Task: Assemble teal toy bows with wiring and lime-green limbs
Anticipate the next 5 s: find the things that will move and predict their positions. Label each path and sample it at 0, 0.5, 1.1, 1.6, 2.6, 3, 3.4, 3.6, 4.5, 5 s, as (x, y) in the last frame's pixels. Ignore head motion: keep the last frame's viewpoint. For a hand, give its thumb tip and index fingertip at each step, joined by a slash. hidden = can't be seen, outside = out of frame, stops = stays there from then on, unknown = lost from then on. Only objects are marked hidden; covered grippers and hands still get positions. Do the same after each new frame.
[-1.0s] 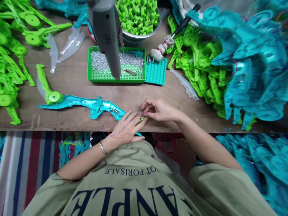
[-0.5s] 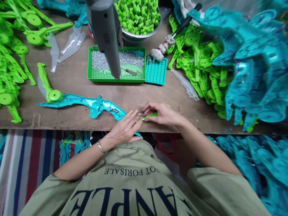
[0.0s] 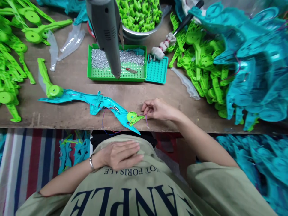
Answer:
lime-green bow limb: (144, 116) (146, 116) (151, 114) (152, 113) stops
thin red and blue wire: (118, 132) (104, 122) (103, 119) (102, 118) (104, 113) stops
left hand: (134, 158)/(145, 156) (138, 116)/(144, 109) (141, 122)/(145, 116) (142, 125)/(145, 119) (141, 122)/(144, 123) stops
right hand: (144, 119)/(143, 113) (149, 118)/(144, 120) (149, 123)/(151, 121) (154, 115)/(152, 117) (162, 114)/(161, 113) (162, 113)/(161, 112) (163, 112)/(161, 113) (162, 112)/(160, 112) (162, 113)/(160, 111) (161, 116)/(157, 113)

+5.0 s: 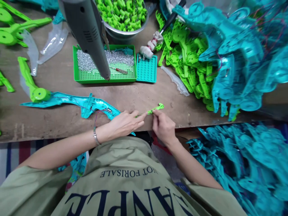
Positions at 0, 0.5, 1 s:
lime-green bow limb: (147, 113) (141, 117) (143, 115)
thin red and blue wire: (96, 119) (95, 124) (96, 126)
left hand: (134, 123)/(138, 124) (132, 120)/(130, 114) (137, 120)/(136, 121)
right hand: (154, 116)/(150, 112) (141, 116)/(138, 115) (142, 116)/(139, 114)

